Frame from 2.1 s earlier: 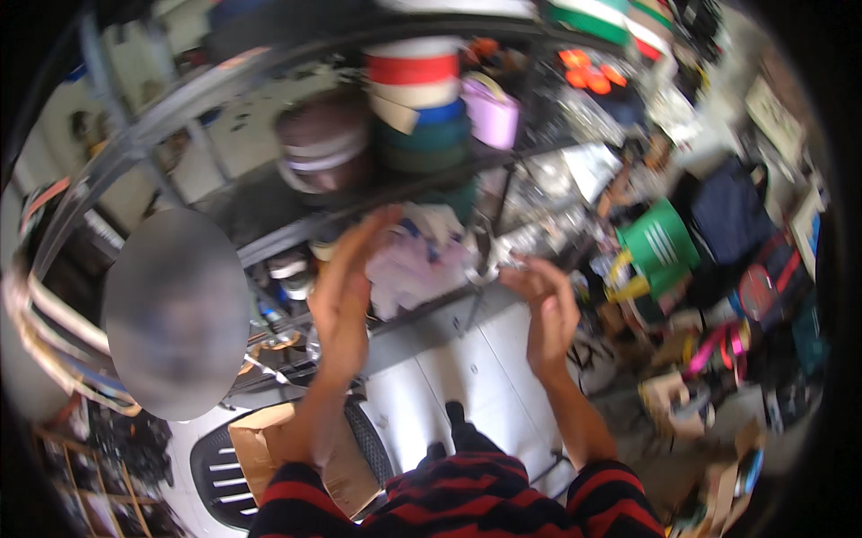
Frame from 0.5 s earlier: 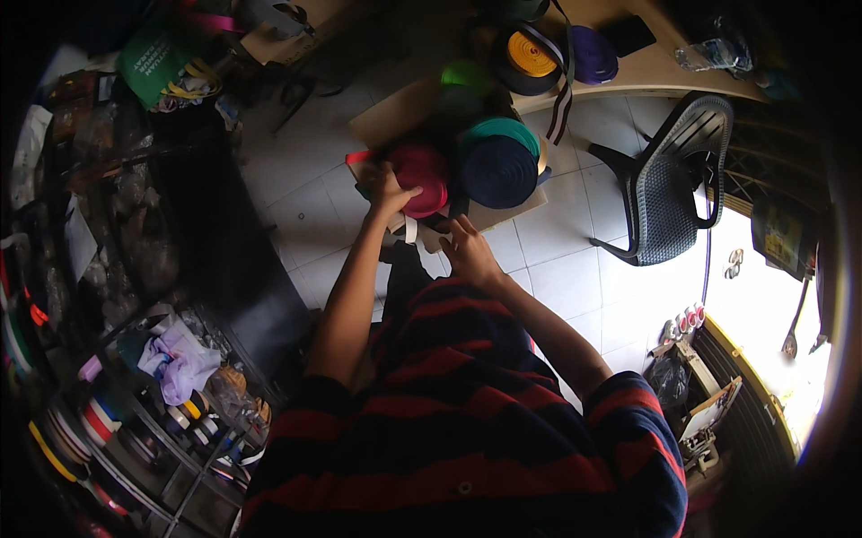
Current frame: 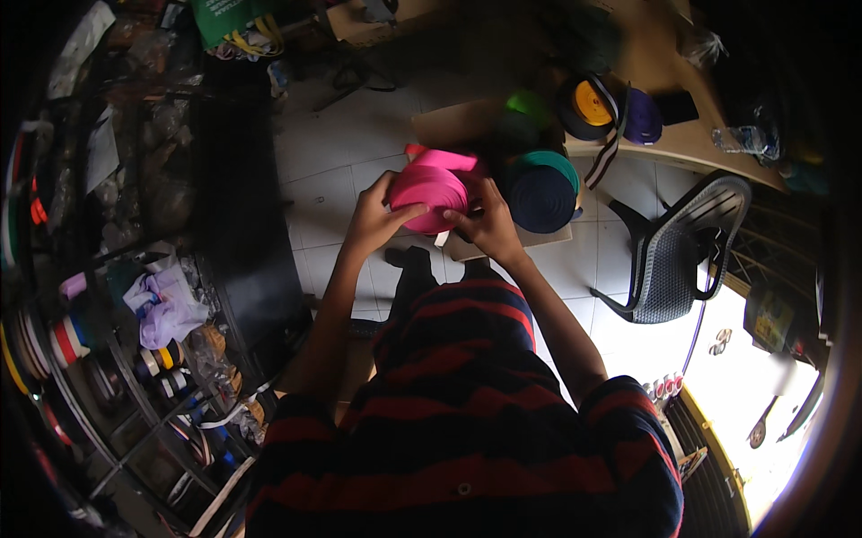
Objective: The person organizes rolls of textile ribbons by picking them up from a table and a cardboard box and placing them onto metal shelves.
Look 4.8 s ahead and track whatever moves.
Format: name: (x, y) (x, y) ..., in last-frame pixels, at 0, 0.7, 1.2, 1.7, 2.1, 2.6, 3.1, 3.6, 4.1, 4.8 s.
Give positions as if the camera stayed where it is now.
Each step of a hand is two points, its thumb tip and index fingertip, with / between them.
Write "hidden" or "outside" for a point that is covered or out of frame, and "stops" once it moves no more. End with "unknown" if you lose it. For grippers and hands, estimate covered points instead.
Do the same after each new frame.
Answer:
bright pink ribbon roll: (428, 198) (187, 328) (164, 336) (164, 340) (172, 341) (167, 335) (177, 341) (166, 339) (154, 326) (218, 319)
left hand: (426, 207)/(409, 186) (242, 287)/(223, 270) (184, 287)/(192, 277) (176, 293)/(185, 284) (196, 307)/(192, 289) (187, 308)/(181, 290) (186, 307)/(183, 287) (169, 307)/(162, 287) (156, 299)/(158, 286) (215, 293)/(216, 275)
right hand: (446, 215)/(463, 182) (241, 289)/(233, 268) (193, 294)/(197, 264) (201, 313)/(196, 278) (208, 307)/(209, 284) (210, 298)/(213, 277) (206, 306)/(192, 275) (199, 303)/(197, 285) (194, 279)/(198, 264) (256, 242)/(261, 216)

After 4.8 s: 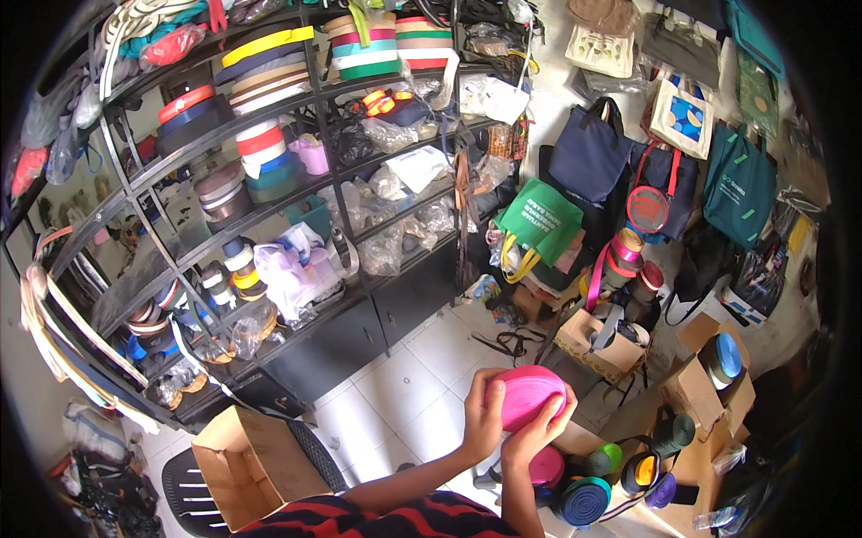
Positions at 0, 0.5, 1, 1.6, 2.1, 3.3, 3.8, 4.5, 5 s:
bright pink ribbon roll: (529, 398) (550, 431) (477, 411) (240, 281) (203, 254) (200, 227) stops
left hand: (502, 381)/(503, 373) (539, 409)/(540, 390) (486, 449)/(464, 384) (261, 304)/(223, 271) (215, 267)/(194, 247) (211, 229)/(198, 222) (256, 266)/(255, 257) (504, 461)/(508, 460) (571, 495)/(569, 475)
right hand: (557, 395)/(554, 387) (566, 430)/(581, 415) (496, 390)/(495, 383) (263, 304)/(261, 255) (221, 264)/(219, 234) (226, 267)/(225, 253) (354, 361)/(358, 350) (562, 519)/(569, 526) (571, 513)/(578, 521)

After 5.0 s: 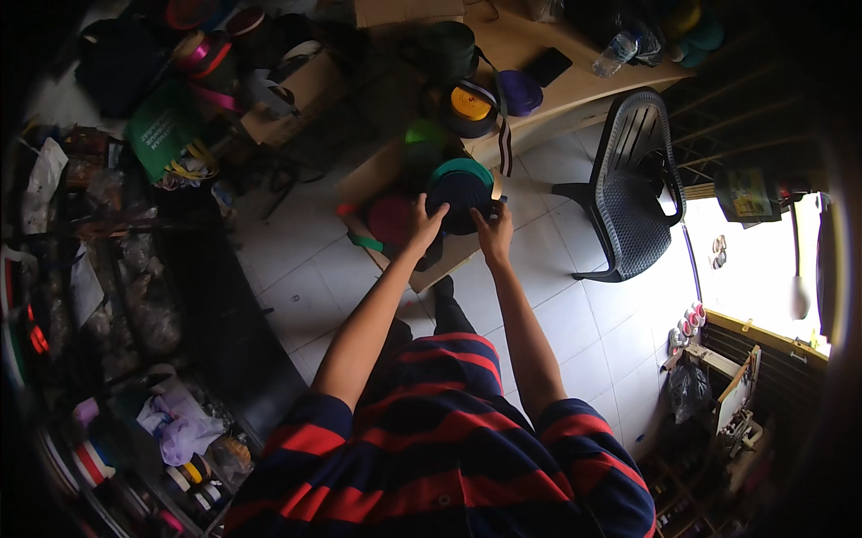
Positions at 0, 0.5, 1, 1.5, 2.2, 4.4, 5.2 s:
navy blue ribbon roll: (459, 202) (404, 228) (224, 354) (188, 436) (145, 443) (124, 445) (168, 522)
left hand: (447, 203)/(423, 192) (389, 253)/(365, 214) (255, 346)/(221, 329) (175, 438)/(172, 433) (141, 444)/(140, 438) (134, 459)/(129, 456) outside
right hand: (471, 210)/(490, 203) (430, 242)/(442, 214) (261, 345)/(237, 310) (195, 384)/(199, 367) (155, 424)/(140, 409) (121, 431)/(115, 418) (166, 510)/(159, 502)

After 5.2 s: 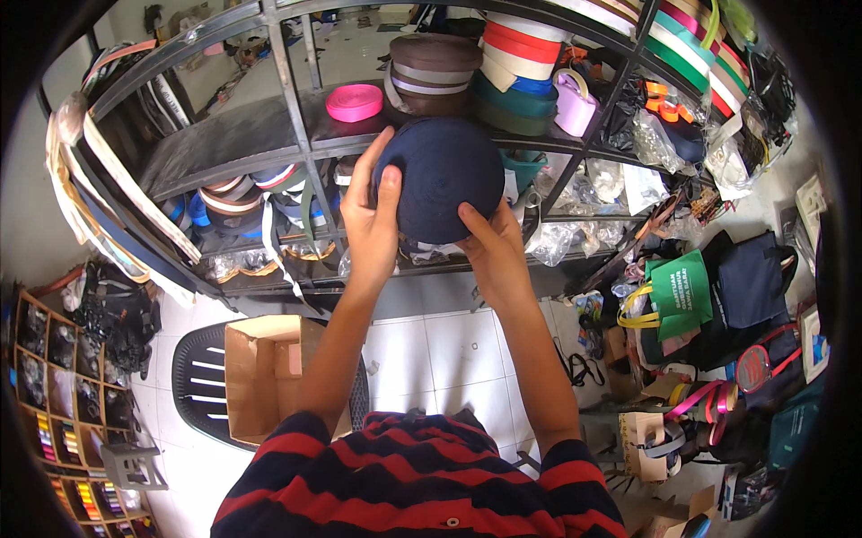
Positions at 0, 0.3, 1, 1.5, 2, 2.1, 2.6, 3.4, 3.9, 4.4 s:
bright pink ribbon roll: (354, 102) (354, 102) (354, 102) (354, 102) (342, 74) (346, 45) (449, 22) (475, 33) hidden hidden
navy blue ribbon roll: (439, 180) (464, 103) (428, 39) (439, 43) (439, 43) (439, 43) (439, 43) (439, 43) hidden hidden
left hand: (396, 163)/(385, 132) (462, 134)/(395, 94) (430, 50)/(394, 29) (368, 92)/(352, 68) (358, 80)/(325, 72) (360, 54)/(330, 48) (458, 34)/(441, 5) (530, 238)/(537, 217) (652, 393)/(661, 383) (720, 394)/(734, 381)
right hand: (463, 203)/(466, 176) (479, 126)/(478, 113) (433, 26)/(454, 58) (472, 62)/(494, 84) (449, 173)/(465, 182) (445, 181)/(460, 191) (455, 219)/(468, 230) (557, 300)/(551, 309) (648, 433)/(641, 439) (699, 422)/(703, 430)

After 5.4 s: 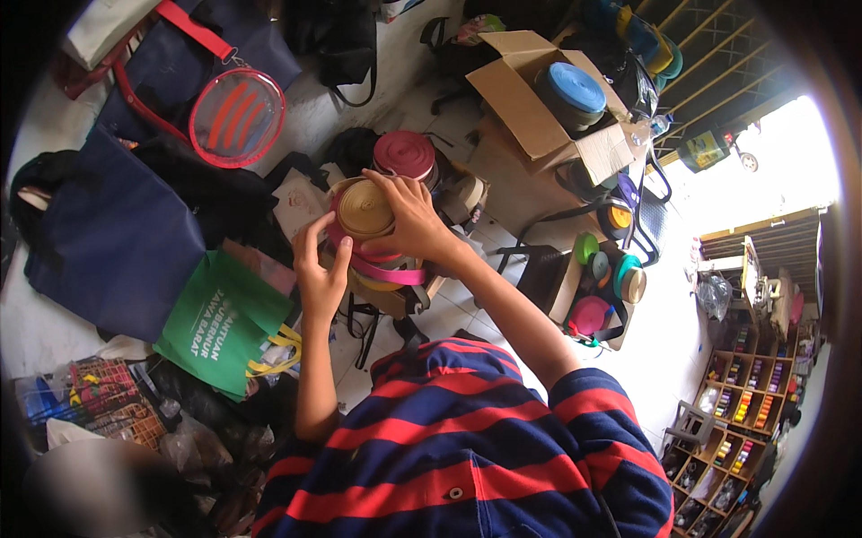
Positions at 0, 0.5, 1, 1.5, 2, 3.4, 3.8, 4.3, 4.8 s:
light blue ribbon roll: (576, 87) (576, 87) (560, 91) (574, 84) (510, 124) (322, 234) (311, 244) (359, 198) (359, 198)
large olive green ribbon roll: (567, 106) (567, 106) (567, 106) (567, 106) (559, 102) (561, 104) (556, 104) (556, 102) (567, 74)
left hand: (347, 239)/(332, 216) (467, 215)/(469, 200) (557, 95)/(544, 89) (557, 75)/(542, 73) (509, 112)/(496, 108) (294, 230)/(276, 240) (279, 240)/(269, 244) (474, 128)/(454, 120) (538, 96)/(521, 68)
right hand: (370, 246)/(371, 170) (516, 161)/(517, 148) (585, 97)/(595, 100) (596, 103)/(605, 94) (589, 102)/(593, 102) (581, 99)/(582, 96) (577, 100)/(585, 102) (579, 94)/(584, 97) (591, 70)/(592, 48)

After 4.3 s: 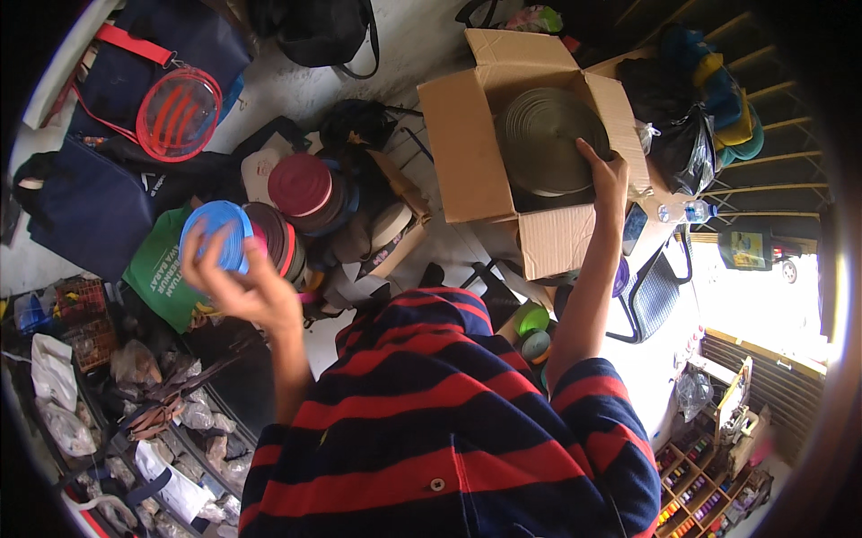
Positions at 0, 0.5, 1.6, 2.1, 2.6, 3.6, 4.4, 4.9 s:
large olive green ribbon roll: (551, 140) (532, 117) hidden hidden hidden outside outside outside
left hand: (242, 237)/(224, 225) (387, 173)/(361, 127) (571, 185)/(580, 137) (602, 22)/(603, 10) unknown
right hand: (578, 142)/(593, 145) (559, 123)/(583, 84) unknown

